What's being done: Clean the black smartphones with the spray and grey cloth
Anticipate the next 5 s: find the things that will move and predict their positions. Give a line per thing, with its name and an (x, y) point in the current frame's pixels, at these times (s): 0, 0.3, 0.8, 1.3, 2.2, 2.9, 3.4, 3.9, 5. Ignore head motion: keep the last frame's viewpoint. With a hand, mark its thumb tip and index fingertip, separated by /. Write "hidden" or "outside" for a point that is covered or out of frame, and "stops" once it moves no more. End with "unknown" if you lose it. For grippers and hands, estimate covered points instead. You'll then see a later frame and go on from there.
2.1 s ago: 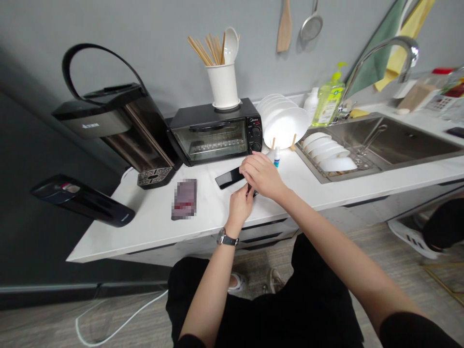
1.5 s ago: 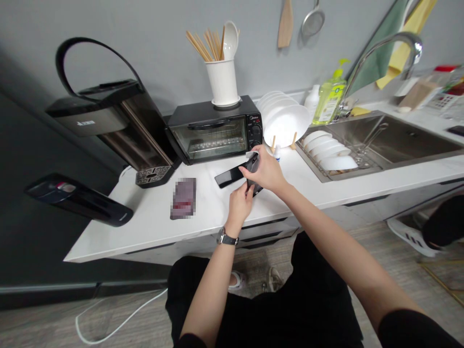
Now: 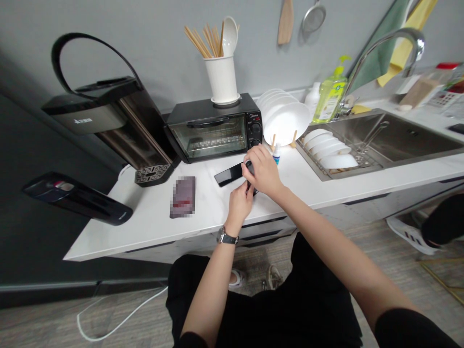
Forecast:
dark phone case with camera cutout: (250, 174) (250, 187) (252, 172) (250, 189) (252, 172) (253, 173) (262, 179) (257, 190) (258, 192)
grey cloth: (265, 149) (261, 150) (254, 153) (264, 153) (256, 156) (251, 156) (270, 151) (288, 196) (248, 196)
left hand: (251, 187)/(254, 186) (250, 187)/(254, 186) (252, 186)/(254, 186) (249, 189)/(253, 189) (252, 186)/(254, 187) (253, 186)/(255, 186) (266, 197)/(260, 181) (255, 206)/(245, 187) (246, 211)/(234, 178)
right hand: (242, 164)/(242, 164) (243, 168)/(232, 167) (241, 166)/(252, 150) (243, 167)/(235, 171) (242, 166)/(251, 155) (244, 165)/(246, 157) (264, 171)/(264, 149) (285, 187)/(281, 178) (248, 215)/(234, 204)

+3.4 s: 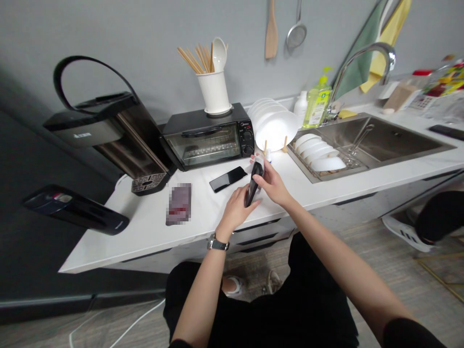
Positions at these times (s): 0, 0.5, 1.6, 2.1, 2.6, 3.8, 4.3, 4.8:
dark phone case with camera cutout: (254, 184) (250, 195) (252, 197) (247, 199) (255, 197) (254, 196) (246, 199) (247, 200)
grey cloth: (259, 158) (280, 199) (241, 201) (268, 190) (245, 198) (242, 203) (274, 195) (275, 190)
left hand: (259, 201)/(253, 186) (249, 211)/(239, 192) (240, 216)/(228, 184) (241, 214)/(229, 183) (236, 215)/(226, 185) (230, 215)/(229, 186) (240, 216)/(233, 188) (241, 216)/(234, 188)
right hand: (254, 176)/(254, 156) (276, 191)/(273, 183) (242, 219)/(229, 209) (261, 202)/(263, 185) (227, 219)/(229, 200) (221, 227)/(222, 208) (263, 205)/(263, 189) (254, 196)/(266, 183)

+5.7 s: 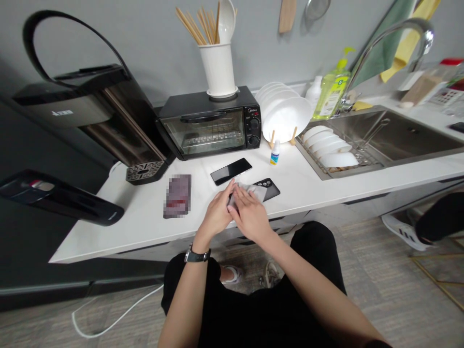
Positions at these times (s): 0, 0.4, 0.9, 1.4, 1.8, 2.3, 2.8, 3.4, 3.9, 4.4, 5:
dark phone case with camera cutout: (262, 190) (255, 193) (250, 196) (257, 192) (252, 193) (263, 188) (255, 191) (245, 196) (260, 191) (252, 195) (266, 186)
grey cloth: (251, 194) (260, 199) (270, 184) (245, 199) (277, 195) (256, 189) (263, 199) (273, 184) (248, 198) (278, 197) (252, 187)
left hand: (237, 206)/(234, 180) (240, 210)/(237, 181) (245, 211)/(237, 181) (237, 209)/(236, 182) (245, 211)/(238, 182) (239, 205)/(237, 181) (245, 211)/(240, 183) (244, 210)/(240, 183) (234, 207)/(235, 182) (244, 212)/(237, 183) (238, 206)/(236, 182)
right hand: (231, 206)/(234, 191) (249, 219)/(242, 202) (253, 195)/(267, 176) (228, 219)/(228, 199) (264, 206)/(263, 189) (238, 196)/(244, 183) (254, 213)/(247, 199) (249, 191)/(259, 176) (230, 214)/(232, 192) (261, 210)/(265, 189) (230, 198)/(245, 182)

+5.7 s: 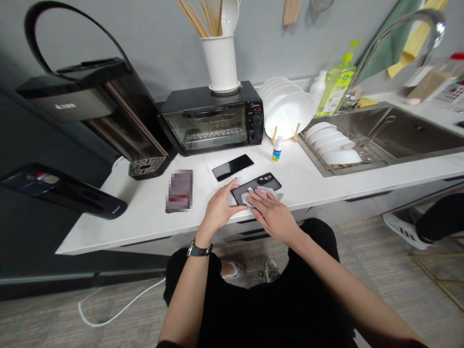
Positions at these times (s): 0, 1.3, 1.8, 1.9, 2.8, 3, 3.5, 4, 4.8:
grey cloth: (262, 197) (253, 196) (284, 184) (283, 181) (262, 195) (283, 186) (283, 180) (261, 181) (248, 194)
right hand: (254, 212)/(246, 197) (242, 210)/(237, 196) (269, 187)/(271, 173) (264, 183)/(269, 170) (253, 211)/(244, 196) (266, 201)/(265, 182) (254, 180)/(268, 168) (241, 192)/(245, 177) (251, 211)/(249, 191)

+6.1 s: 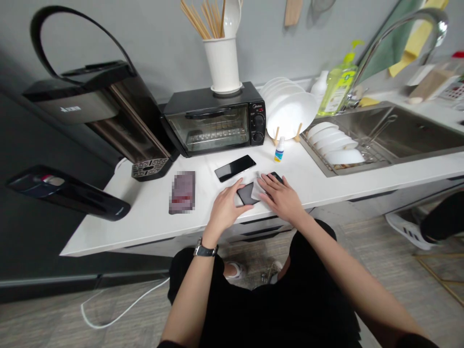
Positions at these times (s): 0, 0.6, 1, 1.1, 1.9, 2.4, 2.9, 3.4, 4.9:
dark phone case with camera cutout: (254, 191) (255, 189) (256, 189) (256, 188) (258, 188) (262, 181) (256, 186) (261, 180) (254, 187)
grey cloth: (261, 189) (271, 181) (263, 179) (270, 171) (274, 173) (251, 184) (266, 175) (244, 186) (264, 173)
right hand: (255, 197)/(255, 182) (263, 191)/(273, 172) (257, 197)/(259, 176) (266, 187)/(274, 169) (266, 186)/(273, 168) (252, 204)/(249, 183) (263, 194)/(261, 173) (248, 202)/(241, 186) (258, 194)/(258, 175)

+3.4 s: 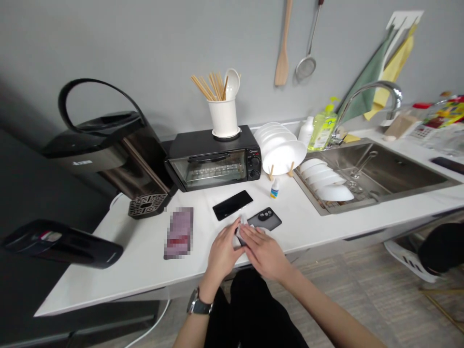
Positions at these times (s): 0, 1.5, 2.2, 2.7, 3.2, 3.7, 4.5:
dark phone case with camera cutout: (261, 221) (254, 229) (258, 229) (253, 224) (238, 198) stops
black smartphone: (233, 205) (233, 205) (233, 205) (236, 202) (228, 232) (243, 240) (259, 231)
grey cloth: (244, 229) (263, 214) (280, 220) (267, 220) (267, 223) (266, 226) (283, 225)
left hand: (245, 245)/(242, 218) (248, 246)/(242, 218) (246, 232)/(241, 207) (235, 212)/(230, 194) (227, 245)/(216, 222) (241, 249)/(242, 235) (247, 228)/(251, 222)
right hand: (249, 248)/(242, 229) (258, 237)/(258, 216) (283, 225)/(277, 219) (265, 231)/(262, 217) (254, 197)/(249, 197) (265, 214)/(253, 209) (280, 221)/(279, 219)

